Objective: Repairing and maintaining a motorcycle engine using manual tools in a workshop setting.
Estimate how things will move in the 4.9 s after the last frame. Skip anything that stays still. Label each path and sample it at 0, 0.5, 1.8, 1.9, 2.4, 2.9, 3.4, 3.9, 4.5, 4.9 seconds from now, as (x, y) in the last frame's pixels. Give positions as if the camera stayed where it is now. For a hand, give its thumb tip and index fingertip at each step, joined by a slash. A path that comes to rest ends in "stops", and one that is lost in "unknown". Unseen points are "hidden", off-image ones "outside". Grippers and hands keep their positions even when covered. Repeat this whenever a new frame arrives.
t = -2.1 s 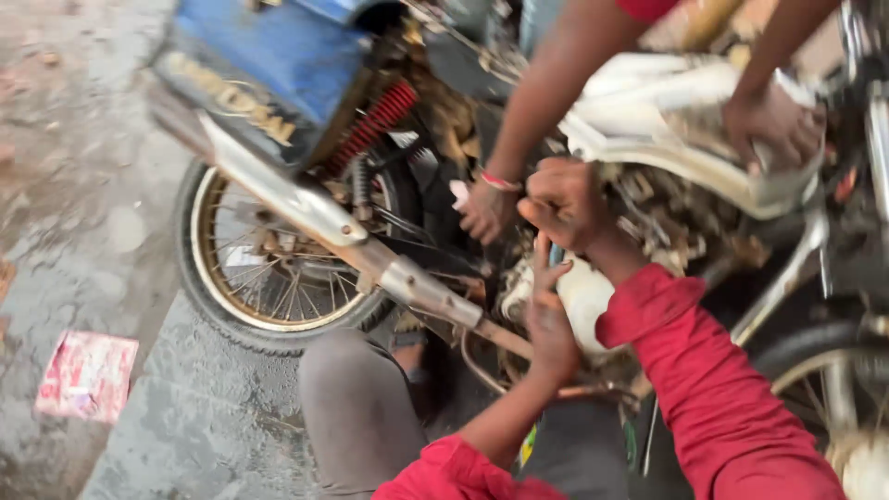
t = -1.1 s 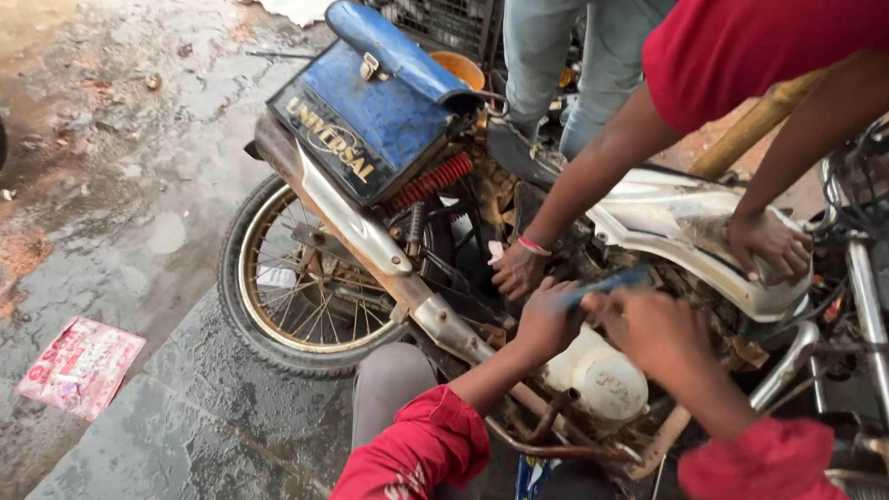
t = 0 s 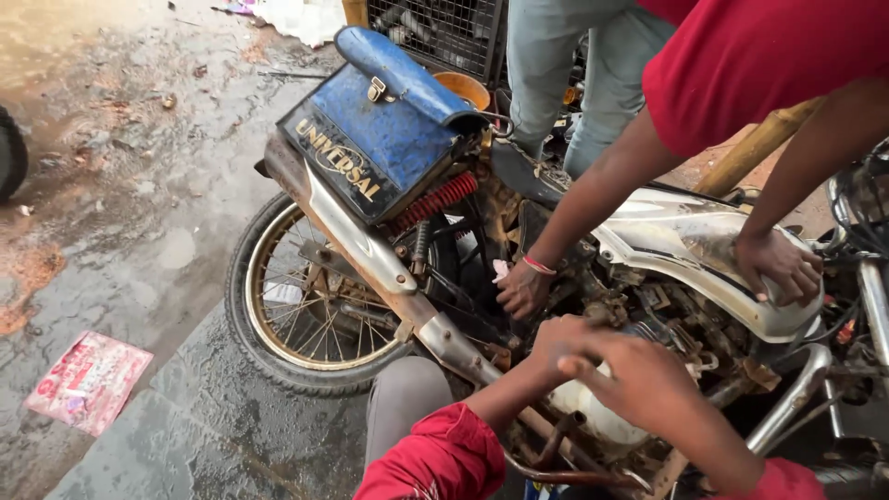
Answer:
blue T-handle socket wrench: (611, 347) (618, 315) (571, 310) (578, 307) (569, 303) (543, 299) (542, 324) (572, 316) (571, 369) (566, 351)
left hand: (607, 350)/(594, 336) (609, 346)/(603, 329) (598, 325)/(594, 301) (597, 320)/(596, 298) (584, 300)/(564, 301) (567, 298)/(562, 291) (559, 317)/(553, 310) (538, 302)/(543, 256) (562, 383)/(534, 376) (563, 395)/(547, 344)
right hand: (578, 350)/(596, 332) (584, 349)/(615, 344) (573, 333)/(613, 298) (561, 358)/(588, 343) (588, 345)/(605, 291) (564, 340)/(564, 303) (589, 348)/(570, 318) (585, 344)/(597, 332) (589, 340)/(625, 350) (555, 268)/(580, 306)

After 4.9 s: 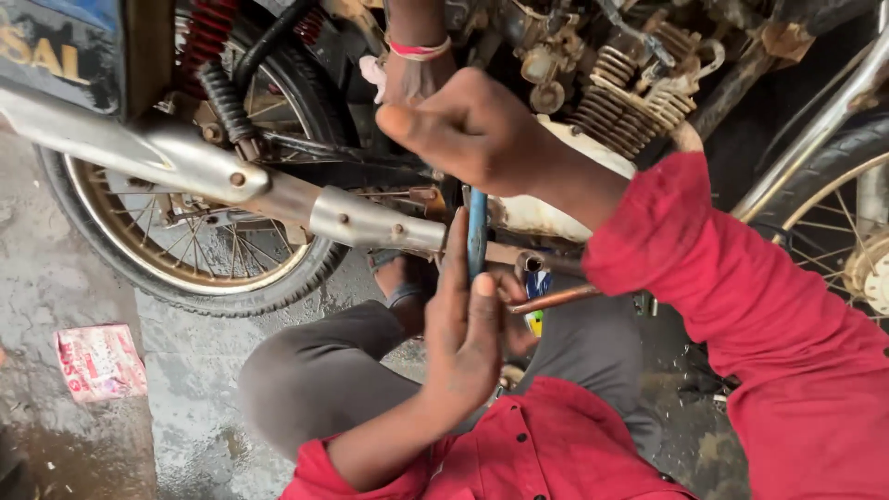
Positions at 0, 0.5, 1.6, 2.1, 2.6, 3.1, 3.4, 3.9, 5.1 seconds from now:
blue T-handle socket wrench: (478, 222) (488, 223) (539, 183) (547, 172) (571, 154) (563, 172) (577, 185) (572, 191) (526, 171)
left hand: (493, 275)/(466, 213) (540, 239)/(470, 205) (534, 194)/(493, 167) (663, 236)/(637, 237) (622, 79)/(613, 72) (506, 152)/(500, 151) (643, 146)/(648, 89) (518, 96)/(548, 117) (548, 202)/(551, 162)
right hand: (404, 123)/(476, 155) (345, 214)/(409, 224) (586, 140)/(554, 166) (444, 133)/(476, 137) (502, 268)/(536, 244) (472, 245)/(482, 229) (470, 304)/(500, 297) (579, 238)/(589, 220) (433, 291)/(442, 264)

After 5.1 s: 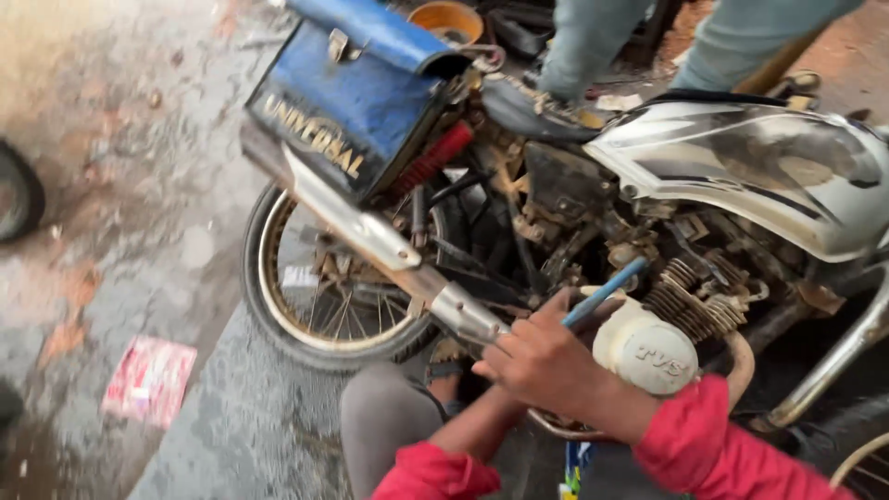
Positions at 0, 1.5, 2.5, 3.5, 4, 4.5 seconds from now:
blue T-handle socket wrench: (581, 311) (577, 305) (588, 314) (550, 262) (560, 267) (559, 275)
left hand: (591, 341)/(600, 310) (599, 295)/(595, 317) (607, 321)/(600, 318) (573, 280)/(568, 266) (560, 292)/(558, 281) (566, 304)/(561, 289)
right hand: (484, 384)/(496, 364) (613, 257)/(600, 245) (549, 408)/(567, 381) (560, 289)/(558, 247) (564, 286)/(567, 264) (567, 287)/(568, 262)

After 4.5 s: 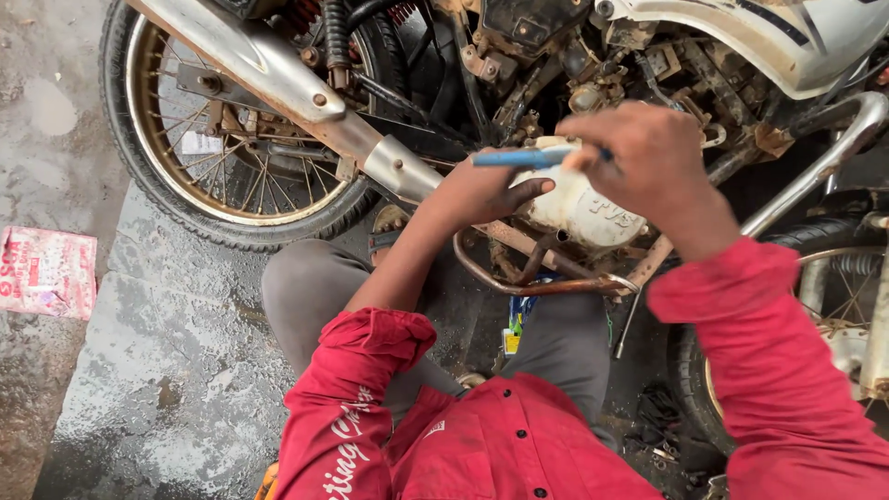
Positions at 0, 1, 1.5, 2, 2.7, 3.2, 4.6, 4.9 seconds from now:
blue T-handle socket wrench: (542, 158) (559, 179) (560, 187) (561, 204) (575, 189) (561, 176) (574, 201) (563, 226)
left hand: (549, 193)/(543, 176) (575, 212)/(559, 195) (584, 208)/(560, 199) (588, 217)/(561, 210) (585, 212)/(566, 199) (586, 198)/(564, 186) (600, 210)/(578, 211) (592, 240)/(594, 224)
right hand: (553, 169)/(554, 139) (530, 300)/(534, 242) (547, 253)/(600, 233) (532, 301)/(554, 240) (563, 279)/(598, 233) (540, 297)/(572, 204) (582, 279)/(621, 173) (596, 275)/(604, 207)

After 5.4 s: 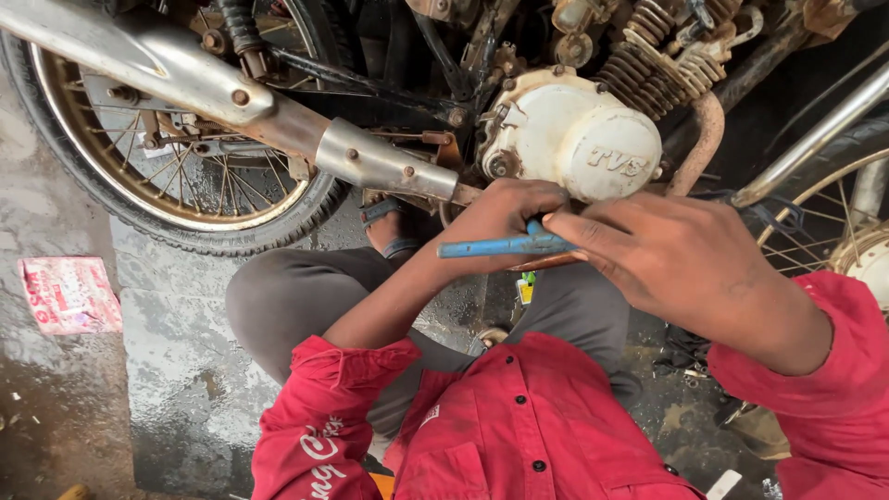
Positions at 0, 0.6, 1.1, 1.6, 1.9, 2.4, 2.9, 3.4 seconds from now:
blue T-handle socket wrench: (533, 244) (506, 262) (524, 229) (528, 285) (518, 286) (514, 241) (511, 201) (534, 284)
left hand: (565, 242)/(552, 215) (495, 299)/(515, 242) (521, 246)/(472, 190) (539, 308)/(509, 270) (525, 303)/(481, 297) (523, 252)/(523, 226) (501, 255)/(523, 225) (531, 267)/(554, 253)
right hand: (589, 250)/(556, 213) (527, 306)/(528, 247) (555, 258)/(556, 206) (614, 280)/(575, 264) (579, 203)/(542, 232) (415, 261)/(454, 197) (501, 260)/(566, 174) (847, 344)/(775, 245)

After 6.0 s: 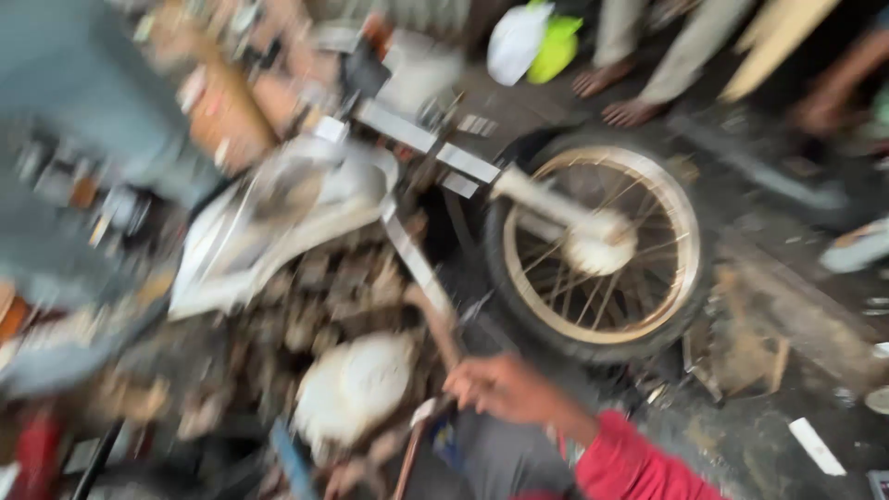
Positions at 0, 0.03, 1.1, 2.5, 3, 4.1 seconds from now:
blue T-handle socket wrench: (294, 465) (306, 473) (329, 440) (334, 439) (315, 446) outside
left hand: (336, 486)/(329, 454) (334, 486)/(326, 454) (343, 435)/(324, 399) (335, 457)/(333, 421) (331, 453)/(319, 424) (321, 484)/(352, 473)
right hand: (464, 381)/(454, 385) (465, 383)/(459, 388) (442, 368)/(433, 365) (448, 370)/(435, 363) (445, 377)/(433, 371) (466, 372)/(455, 365)

